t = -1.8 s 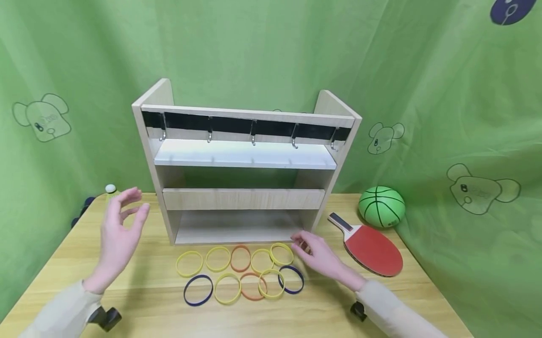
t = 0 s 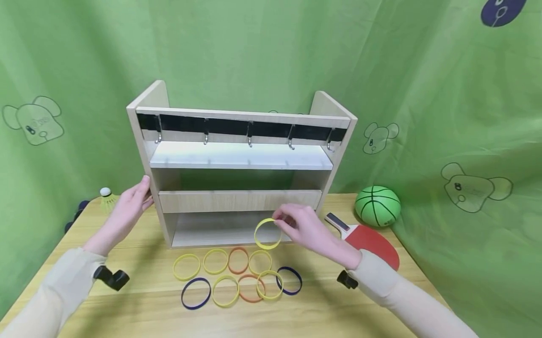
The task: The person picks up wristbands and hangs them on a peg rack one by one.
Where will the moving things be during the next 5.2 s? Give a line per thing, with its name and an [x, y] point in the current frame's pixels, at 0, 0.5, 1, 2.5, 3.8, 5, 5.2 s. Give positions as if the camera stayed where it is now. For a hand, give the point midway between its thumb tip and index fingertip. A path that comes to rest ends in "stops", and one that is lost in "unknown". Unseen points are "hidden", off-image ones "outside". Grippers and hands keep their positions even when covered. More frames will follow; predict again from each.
yellow wristband: [268, 234] [236, 202] [191, 167] [162, 155] stops
yellow wristband: [269, 284] [269, 284] [269, 284] [269, 284] [269, 284] [223, 168] [212, 153]
right hand: [287, 221] [256, 187] [209, 147] [226, 181] [291, 273] [244, 155] [232, 142]

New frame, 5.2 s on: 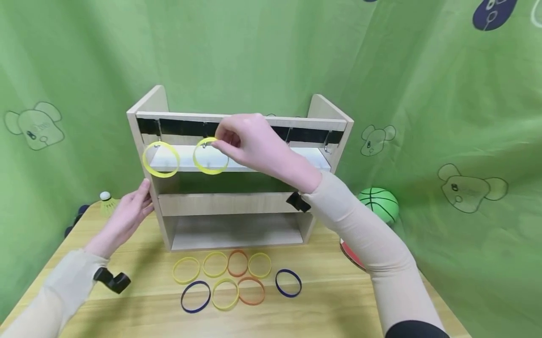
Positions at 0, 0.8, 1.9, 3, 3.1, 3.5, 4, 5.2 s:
blue wristband: [288, 283] [288, 283] [288, 283] [287, 280] [287, 277] [274, 241] [258, 173] [247, 159]
right hand: [230, 145] [233, 146] [266, 202] [301, 264] [299, 261] [289, 227] [276, 156] [276, 230]

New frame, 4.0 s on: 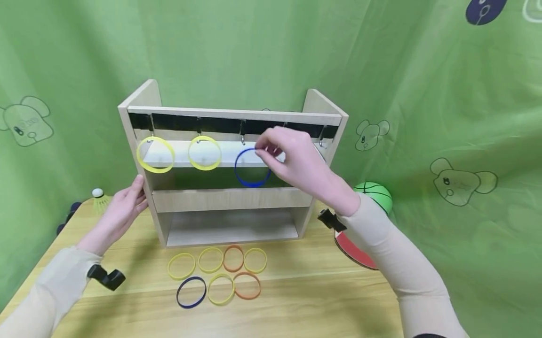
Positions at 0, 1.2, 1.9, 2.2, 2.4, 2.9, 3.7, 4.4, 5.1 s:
blue wristband: [252, 168] [241, 155] stops
yellow wristband: [255, 260] [255, 260] [255, 260] [256, 259] [262, 256] [276, 205] [283, 157] stops
right hand: [271, 152] [271, 226] [275, 250] [276, 247] [279, 239] [294, 191] [305, 144] [273, 231] [266, 274]

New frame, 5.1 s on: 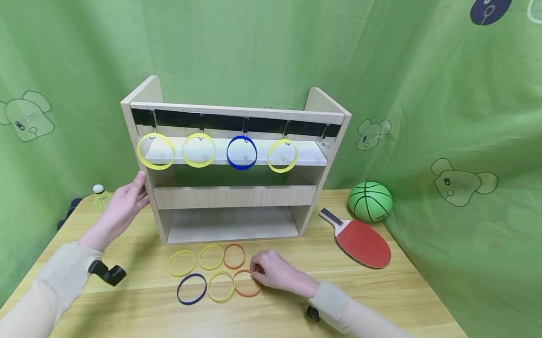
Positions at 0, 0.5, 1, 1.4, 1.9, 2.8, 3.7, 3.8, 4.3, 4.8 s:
orange wristband: [247, 283] [261, 274] [293, 214] [321, 160] stops
orange wristband: [235, 255] [235, 255] [235, 255] [235, 255] [235, 255] [235, 255] [235, 256] [235, 256] [238, 256] [229, 236]
right hand: [266, 272] [273, 258] [310, 201] [343, 147] [345, 147] [268, 244] [258, 251] [258, 249] [256, 240] [244, 220]

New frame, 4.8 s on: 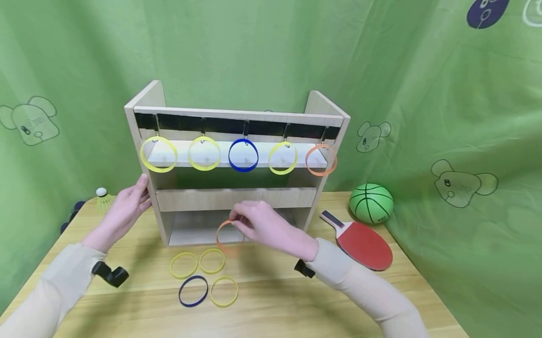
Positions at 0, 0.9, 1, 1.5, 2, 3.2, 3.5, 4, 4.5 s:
orange wristband: [230, 238] [162, 161] [158, 157] stops
yellow wristband: [224, 291] [224, 291] [224, 291] [224, 291] [224, 291] [225, 291] [227, 291] [229, 279] [225, 236]
right hand: [245, 221] [180, 142] [177, 137] [175, 139] [201, 180] [246, 278] [245, 274] [243, 262] [238, 222]

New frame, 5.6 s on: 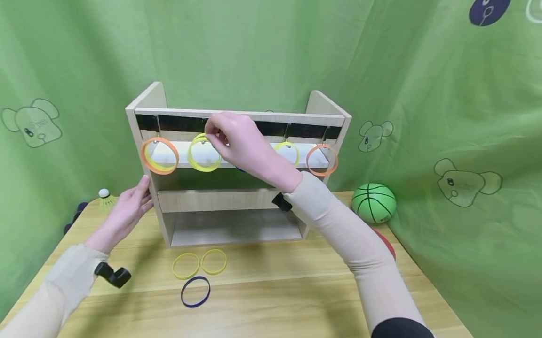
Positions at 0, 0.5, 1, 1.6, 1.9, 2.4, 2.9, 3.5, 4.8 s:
yellow wristband: [214, 261] [214, 261] [214, 261] [214, 261] [214, 261] [214, 261] [214, 262] [222, 262] [246, 169]
right hand: [225, 135] [224, 140] [226, 144] [229, 227] [232, 252] [238, 252] [239, 253] [239, 246] [264, 150]

